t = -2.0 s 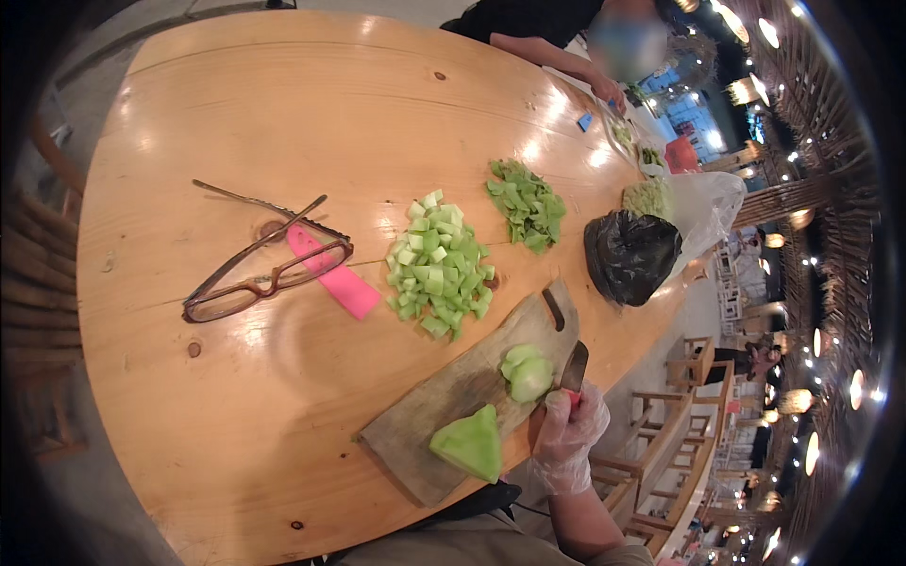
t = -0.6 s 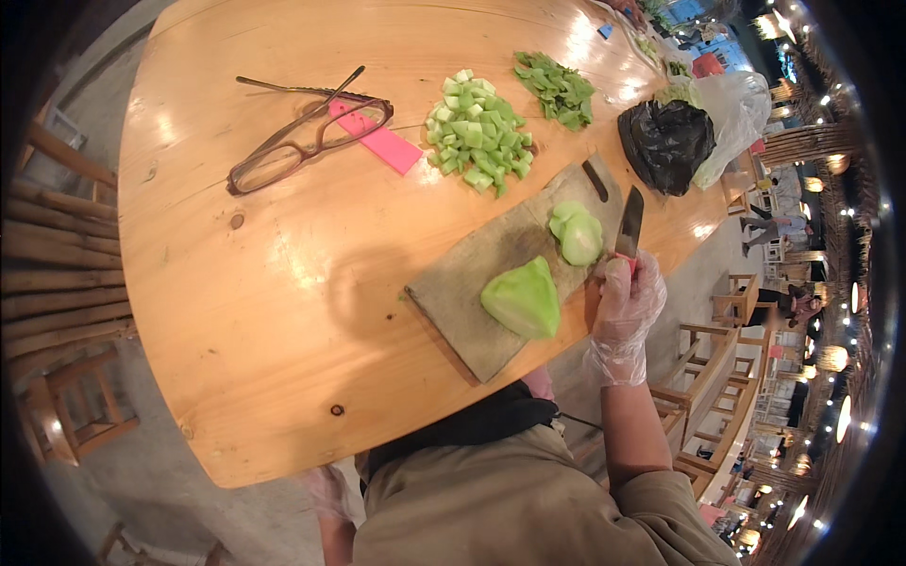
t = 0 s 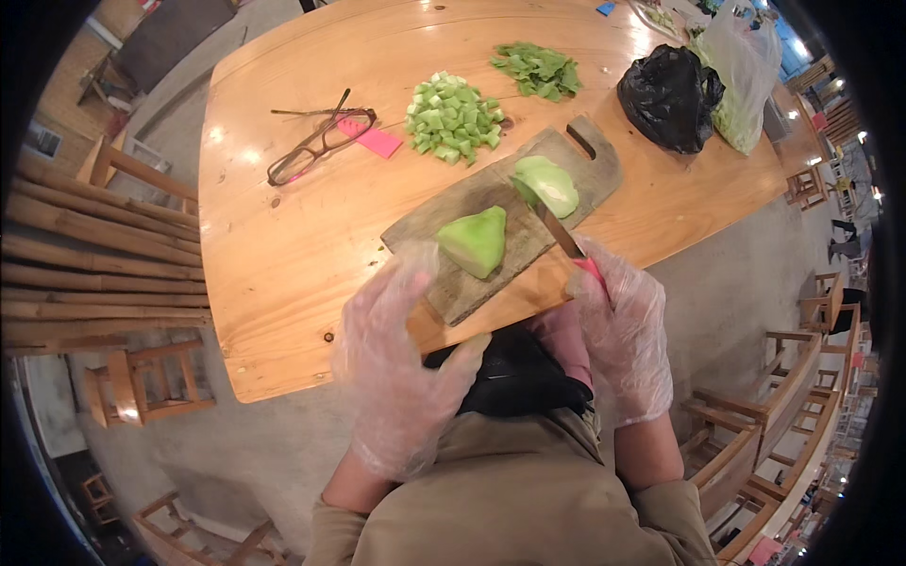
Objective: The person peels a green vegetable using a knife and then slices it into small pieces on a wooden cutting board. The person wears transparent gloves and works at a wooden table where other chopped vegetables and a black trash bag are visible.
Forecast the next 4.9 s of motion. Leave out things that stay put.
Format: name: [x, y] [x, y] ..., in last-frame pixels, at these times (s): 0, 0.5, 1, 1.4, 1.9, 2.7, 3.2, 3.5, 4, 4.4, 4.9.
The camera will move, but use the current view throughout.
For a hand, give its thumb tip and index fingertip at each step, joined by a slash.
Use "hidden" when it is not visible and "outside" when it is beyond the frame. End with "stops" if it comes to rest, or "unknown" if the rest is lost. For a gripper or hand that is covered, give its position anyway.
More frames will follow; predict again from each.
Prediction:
knife with pink handle: [563, 238] [537, 249] [517, 250] [514, 254] [509, 257] [503, 275] [489, 278] [504, 273] [514, 256] [500, 264] [491, 277]
large peeled green chayote chunk: [474, 241] [470, 245] [471, 248] [477, 249] [474, 251] [471, 267] [462, 295] [463, 295] [461, 276] [463, 250] [470, 268]
left hand: [467, 338]/[428, 270] [466, 284]/[435, 232] [469, 291]/[438, 243] [484, 294]/[447, 235] [487, 295]/[445, 233] [489, 318]/[428, 258] [495, 345]/[456, 277] [491, 345]/[459, 272] [465, 335]/[446, 246] [489, 293]/[422, 226] [486, 303]/[441, 237]
right hand: [583, 272]/[583, 240] [568, 292]/[567, 256] [563, 309]/[554, 259] [573, 317]/[554, 261] [566, 328]/[548, 265] [557, 313]/[537, 272] [544, 316]/[528, 271] [548, 305]/[538, 266] [575, 288]/[556, 235] [560, 297]/[551, 254] [547, 305]/[537, 273]

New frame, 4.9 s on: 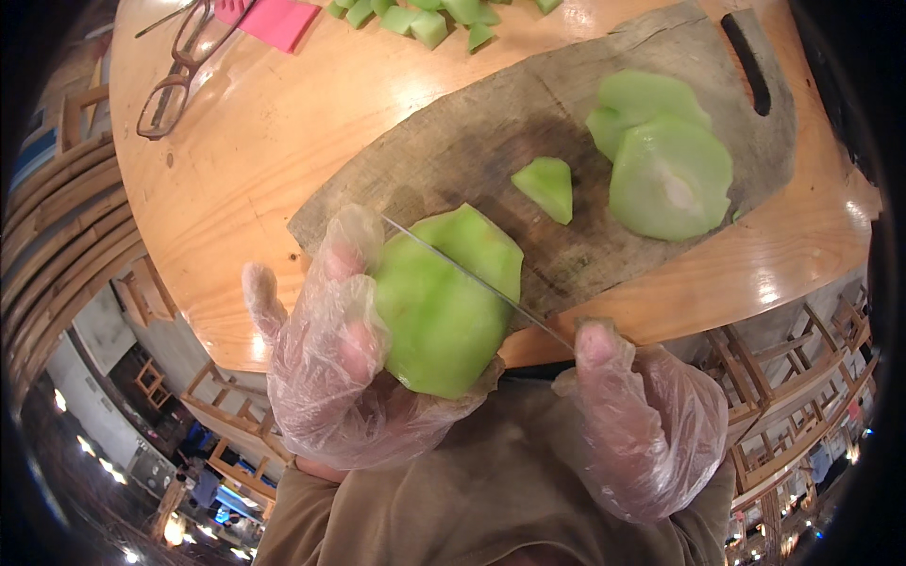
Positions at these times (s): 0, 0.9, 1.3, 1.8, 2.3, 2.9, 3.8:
knife with pink handle: [495, 291] [554, 265] [563, 254] [556, 376] [551, 394] [534, 332] [592, 339]
large peeled green chayote chunk: [446, 301] [388, 173] [406, 140] [370, 84] [370, 119] [356, 202] [462, 303]
left hand: [480, 324]/[396, 223] [430, 216]/[273, 184] [429, 182]/[283, 160] [398, 148]/[272, 115] [407, 166]/[263, 133] [378, 236]/[260, 208] [474, 321]/[387, 334]
right hand: [574, 365]/[576, 327] [629, 353]/[635, 290] [611, 334]/[621, 277] [594, 399]/[609, 337] [584, 374]/[617, 395] [608, 388]/[618, 369] [678, 442]/[691, 392]

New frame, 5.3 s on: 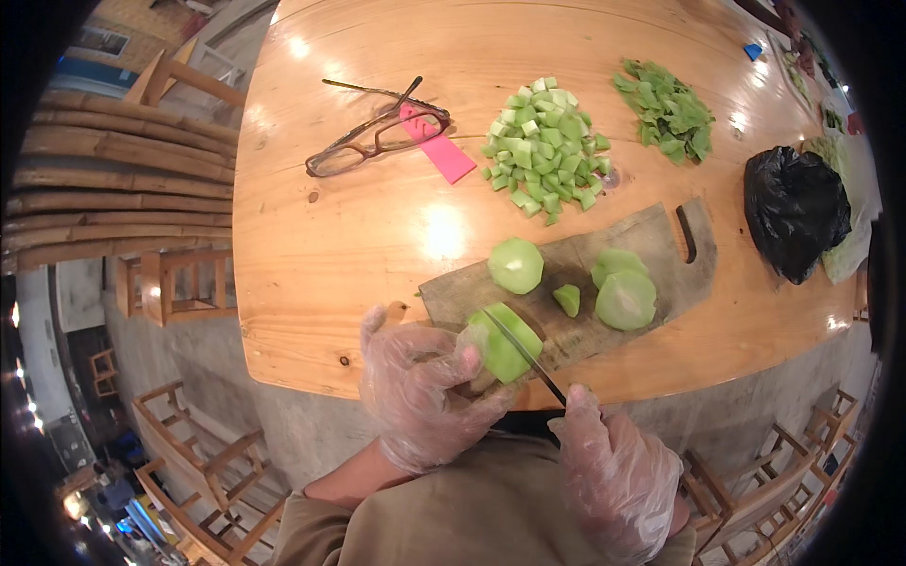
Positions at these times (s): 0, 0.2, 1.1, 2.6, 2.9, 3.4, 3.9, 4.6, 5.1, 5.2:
knife with pink handle: [532, 362] [532, 366] [509, 337] [544, 334] [531, 314] [528, 307] [569, 300] [552, 324] stops
large peeled green chayote chunk: [503, 342] [504, 346] [505, 342] [516, 291] [520, 297] [471, 299] [495, 307] [502, 322] [494, 315] [497, 315]
thick oval chayote slice: hidden hidden hidden hidden hidden [556, 294] [598, 314] [589, 312] stops
left hand: [501, 377]/[479, 345] [504, 376]/[480, 352] [493, 373]/[480, 348] [509, 316]/[481, 285] [519, 322]/[493, 282] [458, 329]/[432, 275] [484, 346]/[450, 320] [503, 363]/[465, 317] [481, 354]/[443, 318] [487, 354]/[451, 319]
right hand: [584, 430]/[570, 386] [578, 435]/[572, 396] [558, 407]/[547, 368] [577, 375]/[579, 360] [560, 378]/[563, 353] [569, 392]/[568, 355] [587, 361]/[598, 346] [573, 379]/[583, 369] [582, 383]/[591, 370] [581, 391]/[591, 368]

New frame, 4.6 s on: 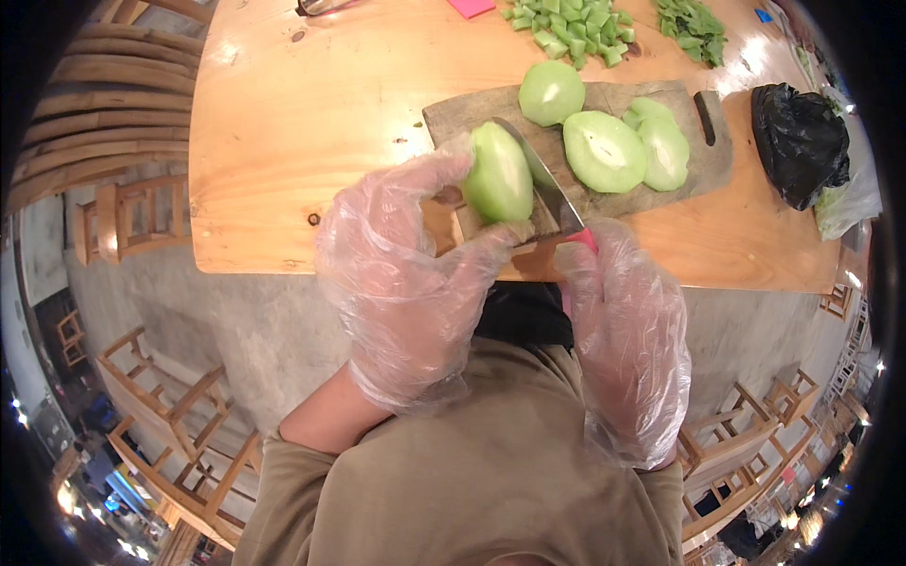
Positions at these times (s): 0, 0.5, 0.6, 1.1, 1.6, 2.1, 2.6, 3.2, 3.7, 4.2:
knife with pink handle: [549, 188] [555, 193] [555, 191] [548, 203] [526, 193] [547, 207] [558, 199] [538, 224] [525, 208] [508, 165]
large peeled green chayote chunk: [497, 174] [484, 174] [489, 174] [494, 162] [495, 172] [490, 179] [485, 191] [501, 188] [508, 189] [503, 168]
left hand: [494, 228]/[457, 161] [467, 223]/[428, 171] [474, 224]/[438, 172] [485, 206]/[445, 168] [480, 217]/[442, 183] [485, 226]/[446, 187] [473, 240]/[435, 199] [491, 239]/[460, 195] [486, 233]/[462, 183] [489, 216]/[464, 172]
right hand: [574, 251]/[583, 244] [583, 259]/[590, 247] [583, 266]/[593, 241] [586, 279]/[590, 248] [562, 288]/[565, 246] [587, 283]/[590, 255] [591, 262]/[596, 227] [580, 313]/[586, 253] [549, 308]/[552, 242] [550, 280]/[542, 209]

